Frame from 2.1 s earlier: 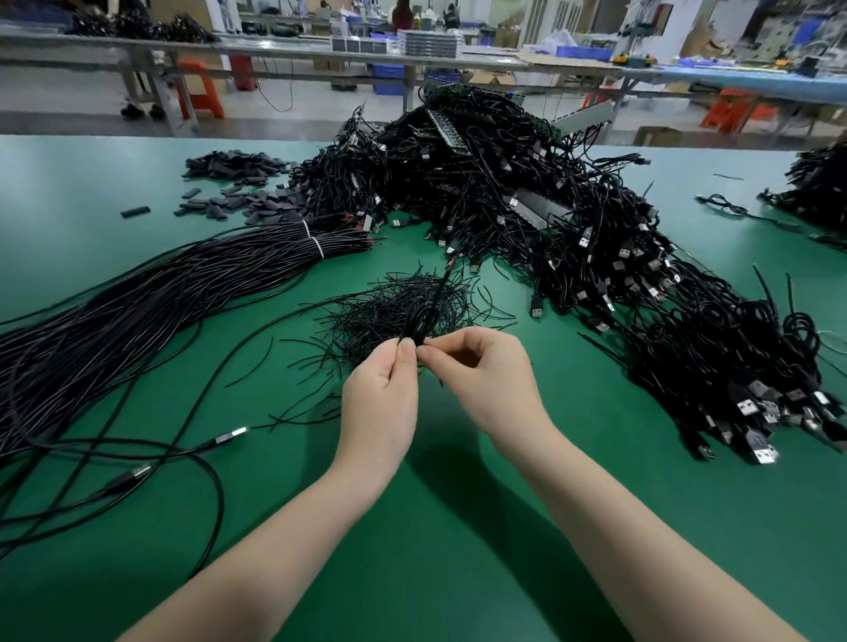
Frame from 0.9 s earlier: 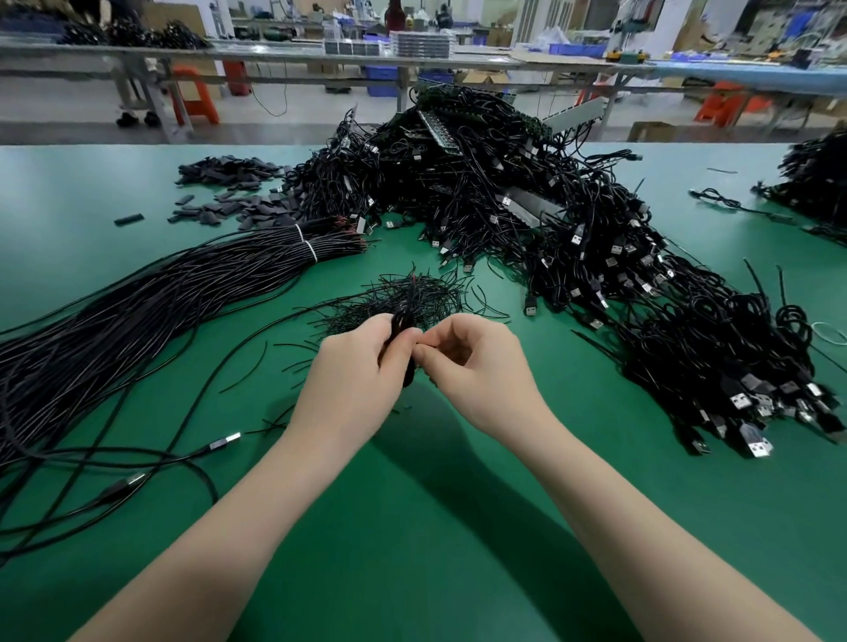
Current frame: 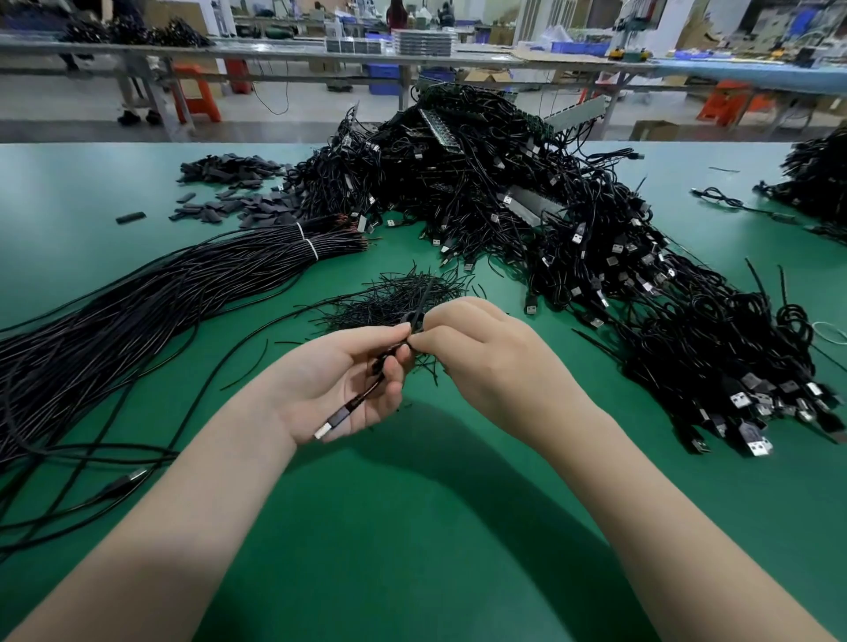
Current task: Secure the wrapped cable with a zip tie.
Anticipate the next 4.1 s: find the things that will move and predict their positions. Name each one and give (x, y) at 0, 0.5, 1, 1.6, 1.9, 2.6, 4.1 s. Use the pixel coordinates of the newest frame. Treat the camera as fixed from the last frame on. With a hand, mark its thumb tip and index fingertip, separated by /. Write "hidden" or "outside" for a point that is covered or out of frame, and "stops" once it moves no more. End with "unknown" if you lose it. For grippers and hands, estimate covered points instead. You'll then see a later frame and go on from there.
black USB cable: (384, 360) (400, 329) (411, 337) (396, 321) (410, 322) (391, 324) (406, 293)
thin black tie: (405, 343) (419, 318) (424, 333) (419, 308) (423, 319) (411, 310) (415, 306)
left hand: (415, 334)/(410, 352) (417, 313)/(436, 318) (425, 321)/(442, 310) (413, 302)/(428, 308) (421, 309)/(435, 299) (408, 300)/(422, 309) (418, 302)/(408, 286)
right hand: (447, 329)/(426, 339) (426, 311)/(430, 332) (418, 339)/(427, 340) (432, 306)/(423, 308) (418, 324)/(418, 336) (428, 311)/(422, 306) (417, 307)/(405, 311)

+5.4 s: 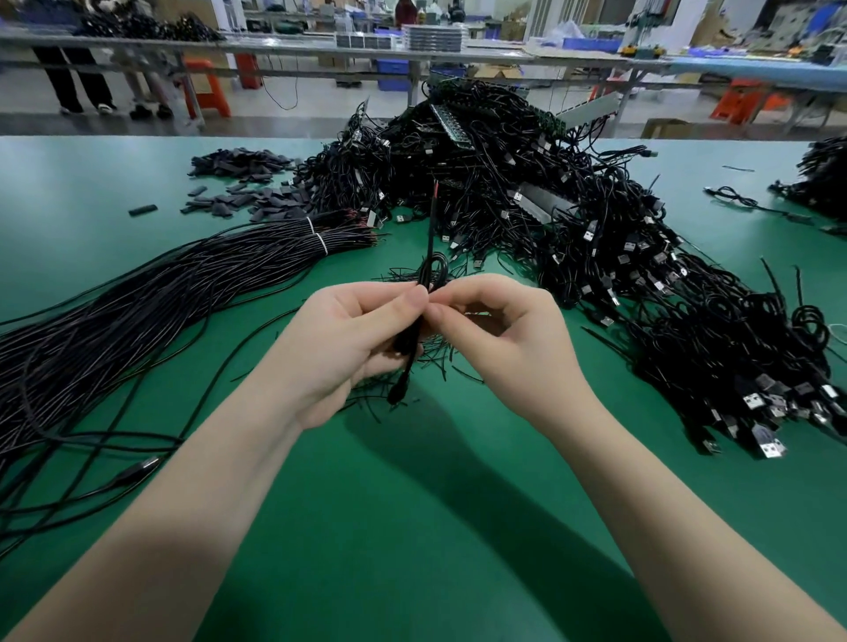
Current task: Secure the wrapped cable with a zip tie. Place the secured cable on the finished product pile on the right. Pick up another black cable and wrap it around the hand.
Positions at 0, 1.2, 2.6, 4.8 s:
black USB cable: (418, 311) (433, 323) hidden hidden
black USB cable: (228, 360) (228, 360) (220, 357) (528, 287)
left hand: (433, 292)/(454, 295) (434, 330)/(450, 289) (225, 350)/(224, 342) (407, 225)/(422, 183)
right hand: (428, 309)/(422, 304) (433, 309)/(415, 309) (561, 362)/(553, 351) (703, 432)/(719, 403)

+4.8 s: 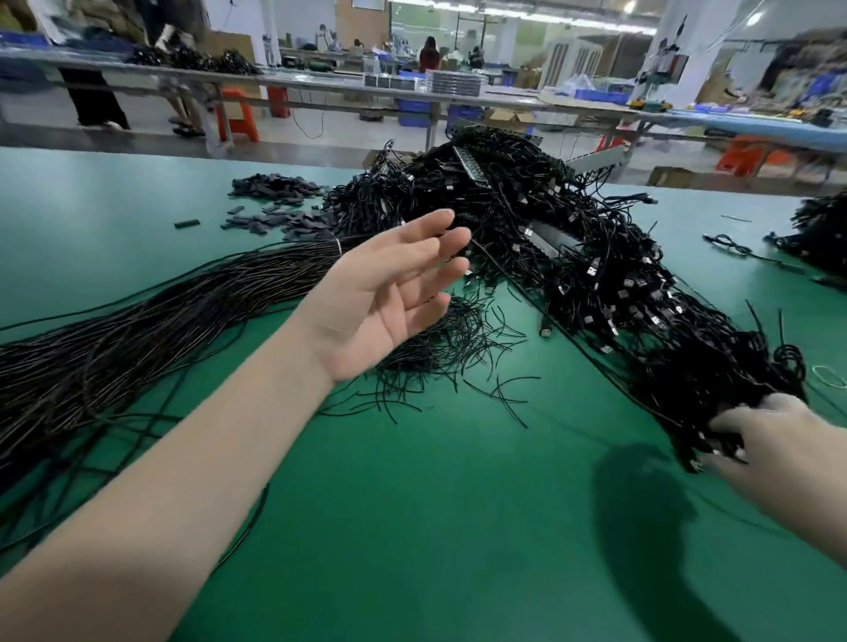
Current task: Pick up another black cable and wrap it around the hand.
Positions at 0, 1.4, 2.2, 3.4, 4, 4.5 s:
black USB cable: (536, 307) (448, 294) (503, 317) (449, 312) (476, 255) (449, 327)
left hand: (442, 252)/(456, 220) (443, 231)/(502, 259) (507, 318)/(518, 394) (417, 180)/(486, 206) (461, 233)/(506, 243) (501, 291)/(488, 366)
right hand: (687, 450)/(702, 425) (448, 302)/(431, 298) (493, 300)/(519, 350) (460, 390)/(502, 419) (507, 276)/(479, 296) (490, 319)/(538, 345)

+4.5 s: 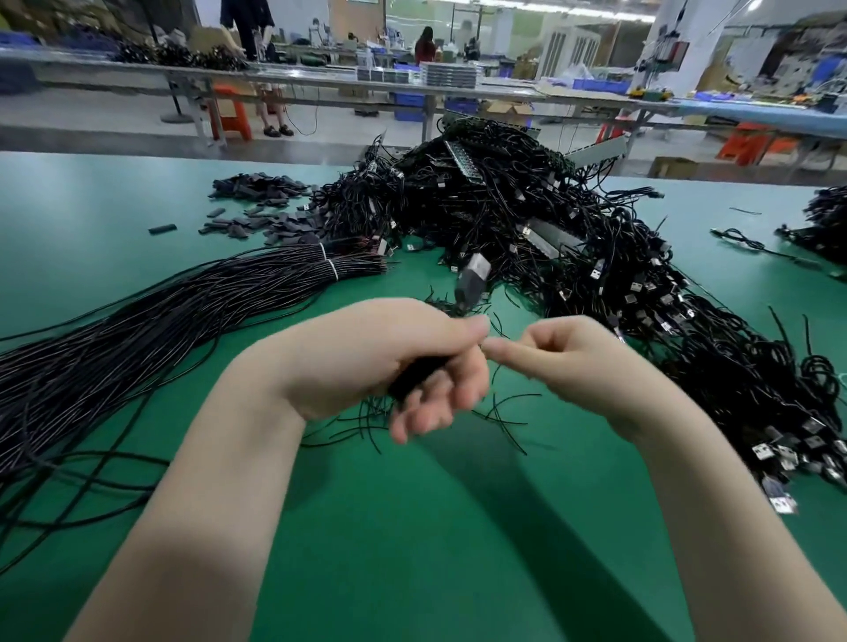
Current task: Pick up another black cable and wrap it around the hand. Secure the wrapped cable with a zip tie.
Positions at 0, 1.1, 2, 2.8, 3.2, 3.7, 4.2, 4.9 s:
black USB cable: (430, 360) (460, 308) (497, 335) (494, 495) (431, 379) (421, 377) (426, 382) (429, 390)
thin black tie: hidden hidden hidden (518, 403) (518, 403) (504, 403) (510, 376) (436, 381)
left hand: (492, 315)/(476, 412) (478, 236)/(490, 285) (446, 291)/(450, 297) (479, 477)/(474, 460) (431, 384)/(422, 416) (423, 386)/(423, 409) (430, 391)/(424, 418) (437, 393)/(439, 422)
right hand: (481, 343)/(538, 369) (450, 346)/(443, 345) (479, 329)/(478, 364) (464, 472)/(498, 504) (524, 364)/(519, 364) (497, 398)/(506, 396) (520, 368)/(528, 372) (439, 370)/(430, 372)

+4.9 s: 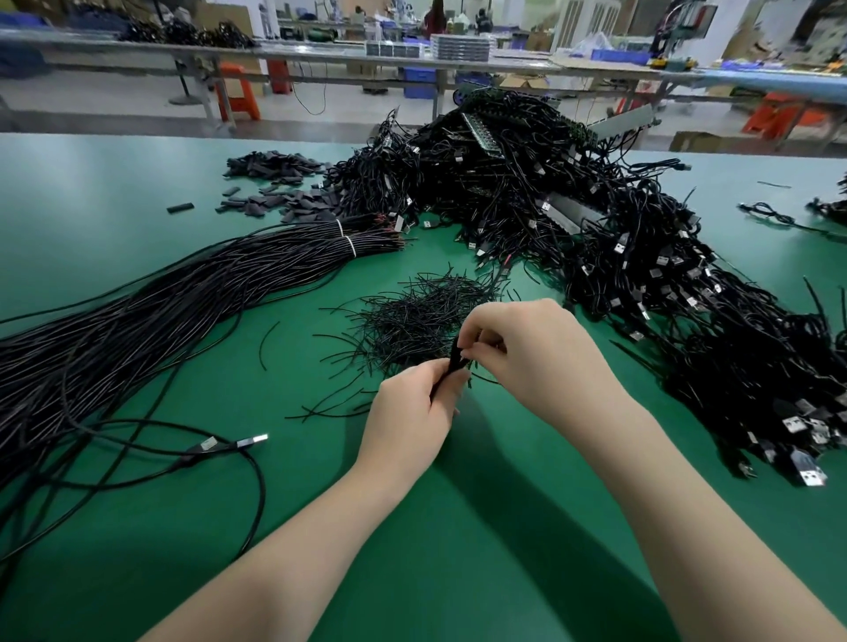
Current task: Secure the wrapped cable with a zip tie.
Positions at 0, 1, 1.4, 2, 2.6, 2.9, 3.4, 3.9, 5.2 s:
black USB cable: (453, 364) (522, 429) (469, 358) (459, 361) (469, 369) (452, 390) (458, 361) (458, 364) (469, 367)
thin black tie: (463, 352) (521, 412) (484, 365) (471, 363) (476, 369) (470, 374) (472, 359) (469, 362) (477, 365)
left hand: (460, 367)/(464, 395) (513, 421)/(515, 418) (470, 365)/(493, 375) (466, 360)/(484, 376) (467, 362)/(473, 373) (470, 361)/(474, 384) (464, 362)/(470, 363) (469, 364)/(487, 357) (475, 371)/(476, 365)
right hand: (464, 343)/(455, 345) (501, 406)/(521, 396) (483, 362)/(494, 384) (472, 371)/(471, 370) (484, 369)/(479, 369) (506, 362)/(491, 374) (483, 357)/(481, 343) (471, 363)/(467, 367) (477, 370)/(472, 380)

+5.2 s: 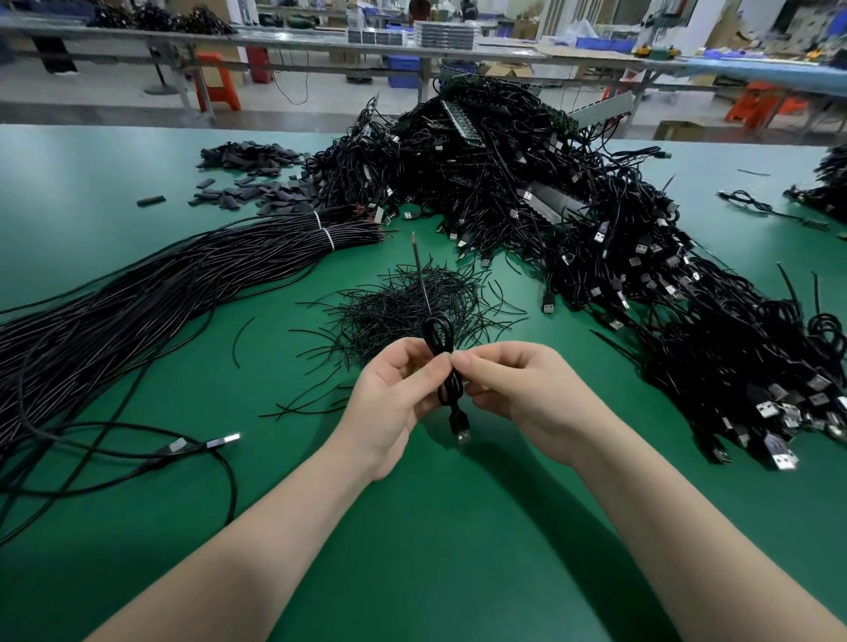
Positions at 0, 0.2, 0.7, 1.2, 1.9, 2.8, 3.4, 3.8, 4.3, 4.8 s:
thin black tie: (450, 357) (456, 360) (450, 365) (448, 363) (456, 358) (451, 358) (458, 363) (453, 371) (458, 373) (456, 362)
left hand: (450, 364)/(451, 357) (453, 363)/(450, 360) (448, 356)/(442, 367) (443, 356)/(445, 353) (452, 364)/(448, 359) (447, 352)/(472, 359) (454, 347)/(478, 353) (453, 360)/(477, 364) (457, 363)/(473, 381) (453, 348)/(464, 347)
right hand: (452, 362)/(448, 373) (457, 358)/(454, 365) (449, 367)/(458, 370) (448, 367)/(446, 373) (451, 357)/(459, 361) (460, 366)/(455, 359) (452, 368)/(457, 366) (453, 376)/(462, 369) (453, 374)/(462, 377) (452, 364)/(468, 365)

